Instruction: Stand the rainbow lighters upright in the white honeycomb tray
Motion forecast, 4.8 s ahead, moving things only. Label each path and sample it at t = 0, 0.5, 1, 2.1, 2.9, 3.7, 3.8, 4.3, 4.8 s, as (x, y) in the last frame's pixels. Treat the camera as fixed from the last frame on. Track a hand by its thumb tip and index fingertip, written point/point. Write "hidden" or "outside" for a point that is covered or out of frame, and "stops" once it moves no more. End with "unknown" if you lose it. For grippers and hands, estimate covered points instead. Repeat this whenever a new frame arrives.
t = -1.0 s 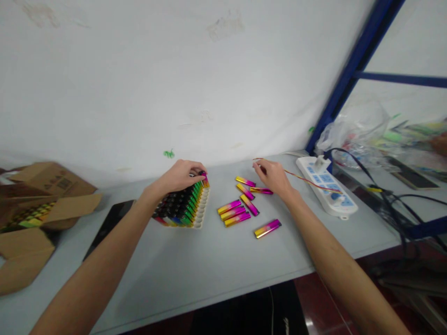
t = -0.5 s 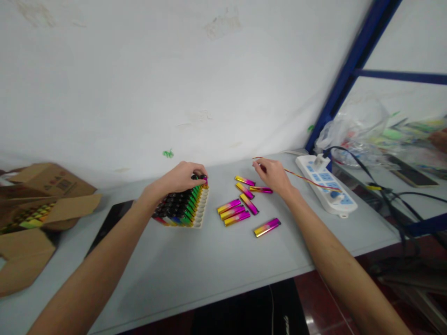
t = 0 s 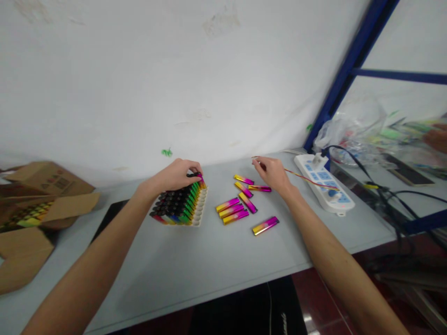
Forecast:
pink and gold lighter: (227, 204) (227, 204) (227, 204) (217, 193) (212, 198) (202, 183) stops
left hand: (200, 179)/(202, 178) (204, 180)/(205, 179) (206, 182)/(207, 179) (225, 189)/(223, 188) (213, 183)/(218, 200) (203, 181)/(204, 180) (204, 182)/(204, 182) (213, 187)/(217, 180) (236, 205)/(232, 206)

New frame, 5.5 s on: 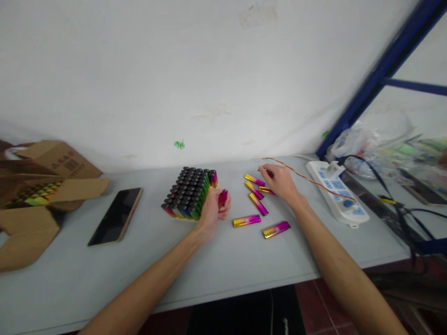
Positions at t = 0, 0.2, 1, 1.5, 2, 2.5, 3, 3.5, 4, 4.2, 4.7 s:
pink and gold lighter: (223, 198) (223, 197) (215, 179) stops
pink and gold lighter: (247, 221) (247, 221) (247, 221) (247, 221) (250, 218) (235, 201) (228, 209) (229, 207) (214, 184) stops
left hand: (225, 188)/(224, 205) (227, 186)/(228, 202) (220, 181)/(217, 180) (216, 183)/(214, 180) (255, 223)/(250, 217) (244, 201)/(241, 206) (230, 198)/(228, 217) (233, 191)/(234, 211) (221, 186)/(220, 184) (210, 184)/(213, 184) (211, 184)/(212, 187)

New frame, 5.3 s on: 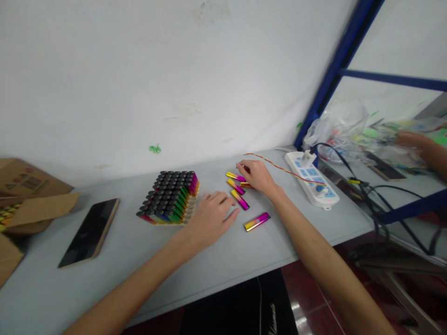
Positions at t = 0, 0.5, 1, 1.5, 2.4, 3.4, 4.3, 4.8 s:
pink and gold lighter: (257, 221) (248, 215) (206, 202) (205, 207) (185, 185) (190, 189) stops
pink and gold lighter: (240, 199) (240, 199) (240, 199) (240, 199) (240, 199) (240, 199) (239, 208) (211, 199)
left hand: (237, 210)/(233, 207) (250, 216)/(250, 215) (214, 198)/(209, 217) (217, 201)/(211, 216) (189, 170)/(187, 179) (192, 192)/(194, 194) (236, 209)/(237, 205) (220, 200)/(218, 203)
right hand: (237, 166)/(239, 173) (239, 164)/(240, 171) (236, 167)/(238, 173) (236, 169)/(238, 174) (236, 167)/(240, 176) (237, 166)/(241, 175) (246, 157)/(251, 172) (243, 159)/(253, 174)

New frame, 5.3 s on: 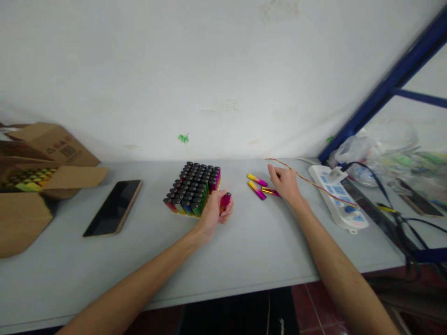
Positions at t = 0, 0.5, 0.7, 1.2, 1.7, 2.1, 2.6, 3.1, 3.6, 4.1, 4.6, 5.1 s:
pink and gold lighter: (225, 202) (228, 199) (226, 180) (212, 190) stops
pink and gold lighter: (257, 191) (257, 191) (257, 191) (257, 191) (257, 191) (257, 191) (257, 191) (257, 191) (253, 201) (238, 203) (228, 200) (234, 205)
left hand: (229, 191)/(227, 209) (233, 185)/(234, 198) (233, 180)/(234, 185) (216, 189)/(215, 189) (215, 192)/(217, 180) (198, 219)/(180, 175) (199, 214)/(183, 176) (218, 206)/(218, 180) (251, 204)/(256, 197) (241, 193)/(244, 208) (240, 200)/(227, 213) (247, 195)/(236, 213)
right hand: (268, 166)/(276, 182) (267, 166)/(276, 182) (268, 165)/(276, 182) (267, 165)/(274, 181) (267, 165)/(274, 181) (266, 165)/(273, 181) (269, 163)/(273, 180) (279, 158)/(275, 174) (279, 159)/(275, 176) (275, 161)/(278, 180) (273, 162)/(273, 172) (272, 162)/(274, 177)

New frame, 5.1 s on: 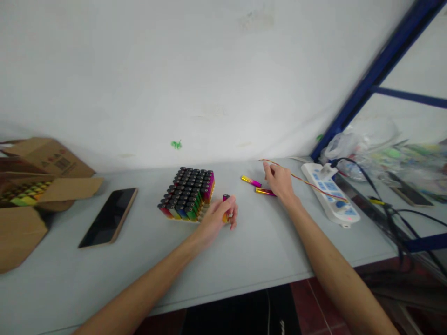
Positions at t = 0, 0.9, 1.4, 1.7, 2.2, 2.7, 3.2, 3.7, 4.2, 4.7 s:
pink and gold lighter: (226, 207) (204, 197) stops
pink and gold lighter: (251, 181) (251, 181) (251, 181) (251, 181) (251, 181) (244, 185) (228, 203) (223, 204) (232, 199) (206, 201)
left hand: (237, 197)/(229, 214) (208, 197)/(206, 197) (212, 200)/(209, 201) (210, 200)/(208, 202) (245, 195)/(249, 190) (244, 187)/(248, 185) (233, 190)/(233, 209) (227, 195)/(224, 210) (237, 190)/(241, 193) (211, 205)/(210, 202)
right hand: (263, 163)/(267, 178) (264, 162)/(266, 172) (267, 161)/(266, 164) (267, 161)/(265, 168) (268, 160)/(269, 176) (272, 159)/(270, 176) (266, 161)/(269, 175) (263, 163)/(264, 171) (257, 166)/(264, 183) (262, 162)/(264, 181)

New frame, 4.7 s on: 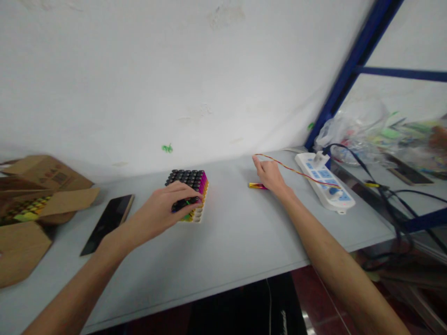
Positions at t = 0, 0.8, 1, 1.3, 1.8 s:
pink and gold lighter: (258, 186) (258, 186) (258, 186) (258, 186) (251, 194)
left hand: (201, 204)/(201, 201) (200, 206)/(202, 208) (197, 205)/(200, 204) (220, 200)/(228, 190) (248, 194)/(255, 187)
right hand: (252, 157)/(257, 176) (258, 155)/(259, 162) (259, 154)/(261, 161) (265, 151)/(265, 160) (268, 149)/(268, 166)

